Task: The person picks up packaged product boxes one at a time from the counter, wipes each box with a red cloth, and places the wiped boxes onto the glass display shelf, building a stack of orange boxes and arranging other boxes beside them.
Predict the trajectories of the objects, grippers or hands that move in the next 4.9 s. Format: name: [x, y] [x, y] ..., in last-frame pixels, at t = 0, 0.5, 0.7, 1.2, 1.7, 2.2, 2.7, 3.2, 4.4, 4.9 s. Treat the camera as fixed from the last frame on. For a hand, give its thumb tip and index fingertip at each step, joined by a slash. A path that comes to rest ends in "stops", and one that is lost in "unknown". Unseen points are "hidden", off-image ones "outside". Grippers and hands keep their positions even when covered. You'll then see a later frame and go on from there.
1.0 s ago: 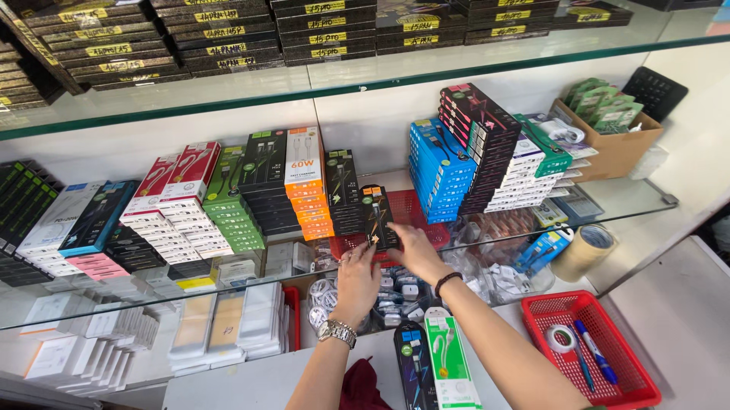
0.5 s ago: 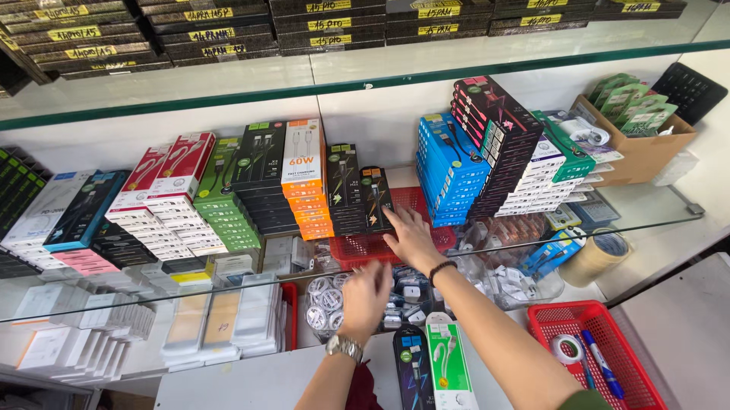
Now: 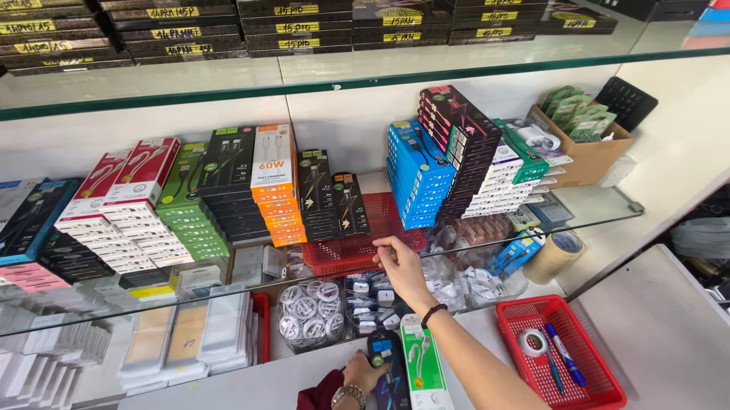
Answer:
dark blue cable box: [389, 371] [311, 347] [295, 349] [295, 350] [308, 360] [309, 324] [278, 311] [279, 303] [257, 313] [368, 261]
dark red cloth: [321, 394] [321, 394] [322, 400] [271, 387] [311, 351] [328, 341] [320, 373] [292, 340] [327, 387] [337, 386]
left hand: [394, 363]/[364, 354] [312, 318]/[306, 315] [291, 317]/[292, 313] [275, 310]/[295, 302] [332, 315]/[321, 299] [333, 312]/[321, 293] [271, 271]/[272, 264] [265, 279]/[293, 268] [255, 282]/[254, 276] [355, 254]/[331, 232]
right hand: [379, 249]/[376, 244] [362, 318]/[359, 306] [339, 395]/[333, 366] [311, 353]/[326, 308] [340, 277]/[348, 261] [343, 283]/[350, 265] [323, 330]/[330, 302] [299, 332]/[312, 291] [324, 373]/[337, 342] [381, 271]/[393, 242]

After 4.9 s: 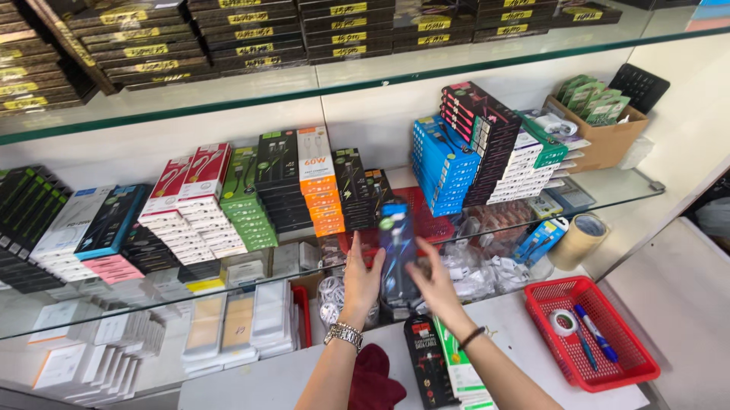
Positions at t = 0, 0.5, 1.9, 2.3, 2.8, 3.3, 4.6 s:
dark blue cable box: [397, 253] [376, 203] [386, 193] stops
dark red cloth: [374, 380] [374, 380] [372, 403] [379, 376] [374, 292] [389, 303] [377, 386]
black and red data cable box: [429, 362] [429, 362] [339, 343] [307, 348] [370, 364] [354, 341] [377, 261]
left hand: [380, 251]/[356, 232] [374, 261]/[370, 233] [334, 333]/[333, 327] [294, 326]/[302, 315] [365, 322]/[369, 312] [364, 321]/[361, 303] [365, 242]/[353, 229]
right hand: [406, 267]/[416, 239] [384, 229]/[386, 213] [375, 354]/[377, 333] [370, 372]/[375, 339] [368, 291]/[378, 271] [379, 277]/[386, 256] [398, 297]/[402, 264]

